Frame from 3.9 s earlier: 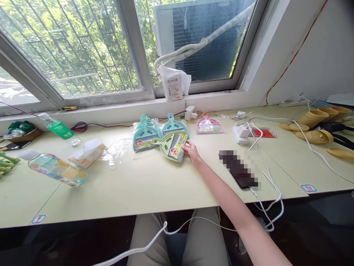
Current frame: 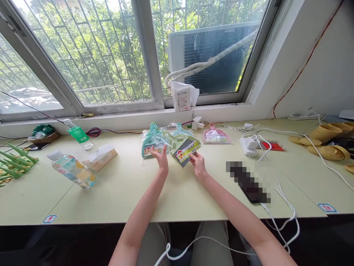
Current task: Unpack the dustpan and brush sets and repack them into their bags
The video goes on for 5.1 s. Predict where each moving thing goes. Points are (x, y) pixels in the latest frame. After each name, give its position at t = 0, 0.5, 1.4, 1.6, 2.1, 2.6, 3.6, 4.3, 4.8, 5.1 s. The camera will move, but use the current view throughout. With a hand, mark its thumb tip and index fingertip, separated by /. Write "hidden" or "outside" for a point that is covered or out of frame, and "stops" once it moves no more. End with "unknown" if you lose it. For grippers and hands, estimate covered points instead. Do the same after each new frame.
green dustpan and brush set: (184, 147) (196, 143) (196, 148) (195, 148) (192, 144) (183, 148) (193, 145) (180, 139) (189, 139) (189, 139)
clear plastic bag: (173, 140) (185, 140) (189, 145) (188, 146) (189, 144) (181, 148) (193, 144) (181, 139) (189, 139) (189, 139)
left hand: (166, 146)/(157, 144) (185, 153)/(185, 150) (186, 157)/(185, 151) (185, 157)/(184, 152) (185, 155)/(183, 150) (172, 154)/(171, 151) (185, 155)/(183, 152) (183, 160)/(185, 153) (184, 158)/(184, 148) (184, 158)/(184, 148)
right hand: (189, 153)/(190, 151) (193, 151)/(194, 149) (199, 148)/(199, 148) (193, 152)/(196, 149) (194, 150)/(196, 148) (196, 152)/(194, 148) (203, 149)/(207, 143) (196, 144)/(198, 139) (207, 139)/(211, 135) (206, 145)/(211, 144)

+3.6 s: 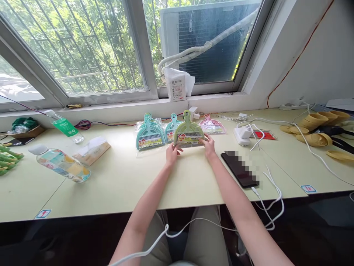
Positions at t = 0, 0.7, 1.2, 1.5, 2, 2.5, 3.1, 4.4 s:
green dustpan and brush set: (189, 133) (175, 129) (184, 128) stops
clear plastic bag: (189, 133) (175, 129) (184, 128) stops
pink dustpan: (211, 126) (211, 126) (211, 126) (210, 130) (211, 133) (203, 125) (169, 132) (180, 145)
pink brush with white bristles: (211, 126) (211, 126) (211, 126) (210, 129) (211, 132) (203, 125) (169, 132) (179, 144)
colorful label card: (213, 130) (213, 130) (215, 130) (212, 135) (214, 137) (198, 137) (177, 137) (187, 150)
clear plastic bag: (212, 127) (212, 127) (212, 126) (211, 130) (212, 133) (203, 125) (169, 132) (173, 140)
left hand: (180, 146)/(179, 143) (179, 151)/(181, 144) (179, 149)/(180, 140) (179, 149)/(180, 140) (179, 150)/(181, 141) (183, 149)/(185, 144) (167, 140)/(167, 137) (160, 138)/(163, 139)
right hand: (199, 139)/(202, 134) (191, 135)/(193, 130) (203, 130)/(206, 126) (201, 136)/(206, 134) (201, 144)/(200, 142) (207, 134)/(205, 131) (184, 148)/(180, 143) (187, 145)/(190, 140)

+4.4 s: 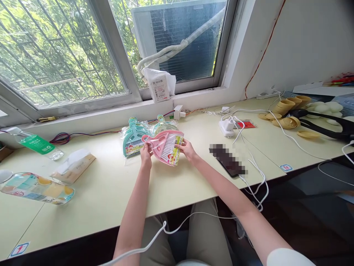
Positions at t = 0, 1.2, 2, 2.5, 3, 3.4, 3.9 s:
pink dustpan: (166, 146) (171, 142) (174, 151) (180, 156) (165, 151) (159, 155) (158, 153)
pink brush with white bristles: (166, 146) (171, 140) (173, 150) (177, 155) (198, 145) (185, 150) (186, 149)
colorful label card: (175, 150) (180, 147) (208, 131) stops
clear plastic bag: (160, 143) (106, 173) stops
right hand: (175, 145)/(177, 140) (181, 140)/(182, 138) (183, 139)/(180, 140) (180, 140)/(180, 148) (191, 134)/(192, 143) (188, 140)/(188, 144) (186, 140)/(186, 140)

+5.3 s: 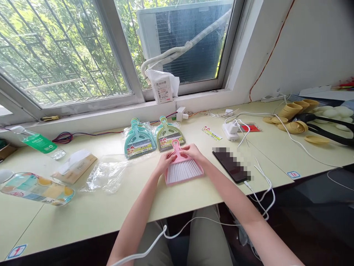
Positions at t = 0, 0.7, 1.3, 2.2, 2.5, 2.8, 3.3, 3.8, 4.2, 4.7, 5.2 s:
pink dustpan: (183, 166) (174, 148) (177, 149) (172, 144) (171, 143) (169, 142) (170, 141) (170, 142) (171, 143) (176, 139) (177, 139)
pink brush with white bristles: (181, 163) (172, 146) (176, 147) (170, 142) (169, 141) (168, 140) (169, 140) (169, 141) (169, 141) (175, 137) (175, 137)
colorful label card: (212, 134) (205, 135) (198, 139) (168, 157) (171, 152) (172, 150) (174, 146) (175, 148) (177, 147) (180, 145) (181, 143)
clear plastic bag: (106, 175) (106, 175) (106, 175) (106, 175) (106, 175) (106, 175) (106, 175) (106, 175) (105, 174) (131, 128) (146, 140)
left hand: (177, 155)/(179, 155) (167, 148)/(165, 143) (171, 148)/(169, 142) (165, 145)/(165, 142) (163, 144)/(162, 138) (167, 147)/(163, 140) (168, 148)/(163, 139) (167, 148)/(156, 137) (123, 173)/(114, 170) (129, 149)/(133, 139) (155, 151)/(153, 144)

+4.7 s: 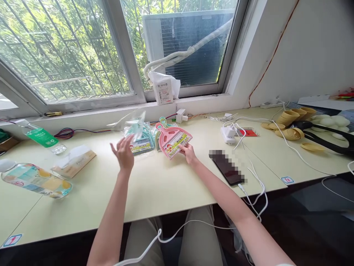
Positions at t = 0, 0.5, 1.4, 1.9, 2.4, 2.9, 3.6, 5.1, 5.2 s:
pink dustpan: (174, 140) (174, 139) (167, 148) (168, 146) (169, 143) (168, 144) (165, 147) (172, 140) (172, 140)
pink brush with white bristles: (173, 137) (173, 137) (167, 147) (167, 143) (168, 141) (166, 142) (163, 145) (170, 138) (170, 138)
colorful label card: (177, 145) (178, 143) (174, 150) (173, 148) (173, 147) (172, 148) (169, 152) (175, 146) (175, 146)
clear plastic bag: (131, 127) (145, 140) (142, 141) (150, 137) (155, 136) (157, 134) (155, 137) (170, 139) (170, 139)
left hand: (127, 147)/(132, 138) (152, 150)/(151, 143) (140, 146)/(141, 144) (153, 147)/(155, 145) (159, 148)/(151, 141) (152, 144)/(152, 139) (148, 144)/(146, 139) (169, 152)/(163, 142) (168, 151)/(162, 143)
right hand: (178, 145)/(179, 144) (180, 144)/(180, 142) (174, 149)/(174, 147) (173, 148)/(174, 147) (174, 147)/(174, 146) (173, 147)/(174, 145) (171, 151)/(171, 147) (177, 146)/(178, 144) (176, 146)/(178, 144)

